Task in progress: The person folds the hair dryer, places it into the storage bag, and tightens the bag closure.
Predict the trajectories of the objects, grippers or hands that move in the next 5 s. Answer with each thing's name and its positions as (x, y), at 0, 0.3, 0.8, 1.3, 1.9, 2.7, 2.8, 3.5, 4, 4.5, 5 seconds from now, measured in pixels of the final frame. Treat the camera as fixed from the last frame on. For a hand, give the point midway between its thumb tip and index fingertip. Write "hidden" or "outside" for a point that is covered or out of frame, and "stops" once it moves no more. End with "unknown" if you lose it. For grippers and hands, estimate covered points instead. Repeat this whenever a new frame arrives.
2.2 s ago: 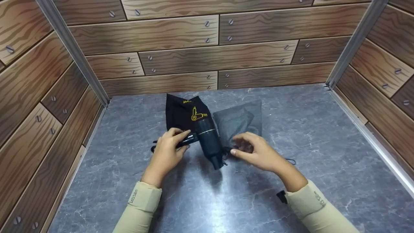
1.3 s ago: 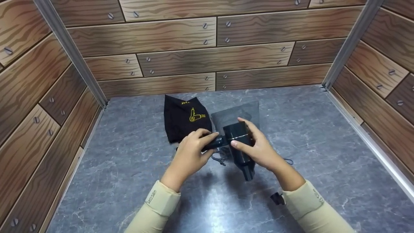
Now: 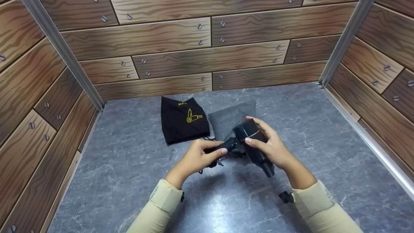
dark teal folding hair dryer: (251, 142) (250, 141) (249, 139) (248, 137) (245, 138) (240, 136) (241, 137) (242, 135) (237, 138) (229, 138) (218, 136)
left hand: (233, 150) (234, 147) (233, 141) (234, 135) (237, 134) (229, 134) (230, 136) (193, 143) (195, 145) (198, 129) (201, 128)
right hand: (251, 131) (253, 128) (255, 125) (259, 122) (260, 125) (248, 136) (249, 137) (253, 135) (248, 138) (241, 139) (227, 136)

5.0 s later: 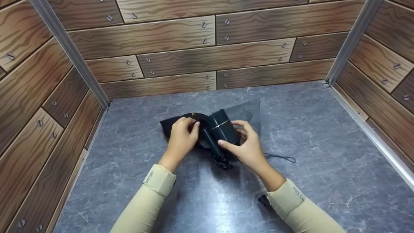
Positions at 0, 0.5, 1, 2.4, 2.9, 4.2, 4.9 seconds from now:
dark teal folding hair dryer: (221, 135) (218, 134) (216, 136) (216, 142) (220, 146) (223, 142) (223, 148)
black drawstring bag with yellow print: (185, 126) (183, 128) (180, 129) (179, 140) (180, 140) (186, 138) (189, 146)
left hand: (205, 127) (204, 125) (203, 125) (216, 134) (216, 133) (228, 135) (218, 131)
right hand: (231, 135) (226, 139) (224, 142) (222, 145) (231, 150) (224, 147) (234, 151)

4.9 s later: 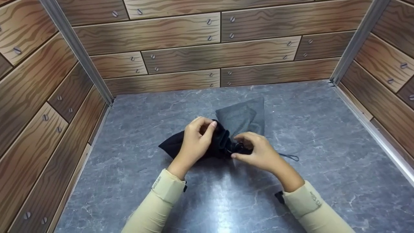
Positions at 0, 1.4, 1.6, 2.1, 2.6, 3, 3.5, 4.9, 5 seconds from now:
black drawstring bag with yellow print: (193, 142) (196, 135) (197, 135) (198, 136) (196, 139) (195, 136) (194, 134) (200, 133) (200, 134)
left hand: (222, 128) (232, 133) (228, 135) (237, 140) (223, 130) (228, 133) (229, 136) (217, 124) (217, 125)
right hand: (238, 149) (236, 142) (237, 139) (235, 139) (238, 140) (235, 143) (235, 148) (243, 144) (245, 143)

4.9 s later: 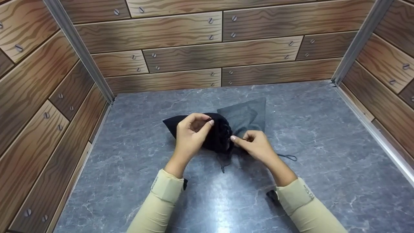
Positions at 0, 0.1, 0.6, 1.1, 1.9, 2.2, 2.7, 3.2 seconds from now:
left hand: (218, 124) (218, 124) (206, 120) (190, 115) (170, 115) (167, 119) (165, 124) (162, 129)
right hand: (244, 144) (246, 143) (253, 136) (266, 129) (282, 131) (287, 137) (292, 152) (295, 161)

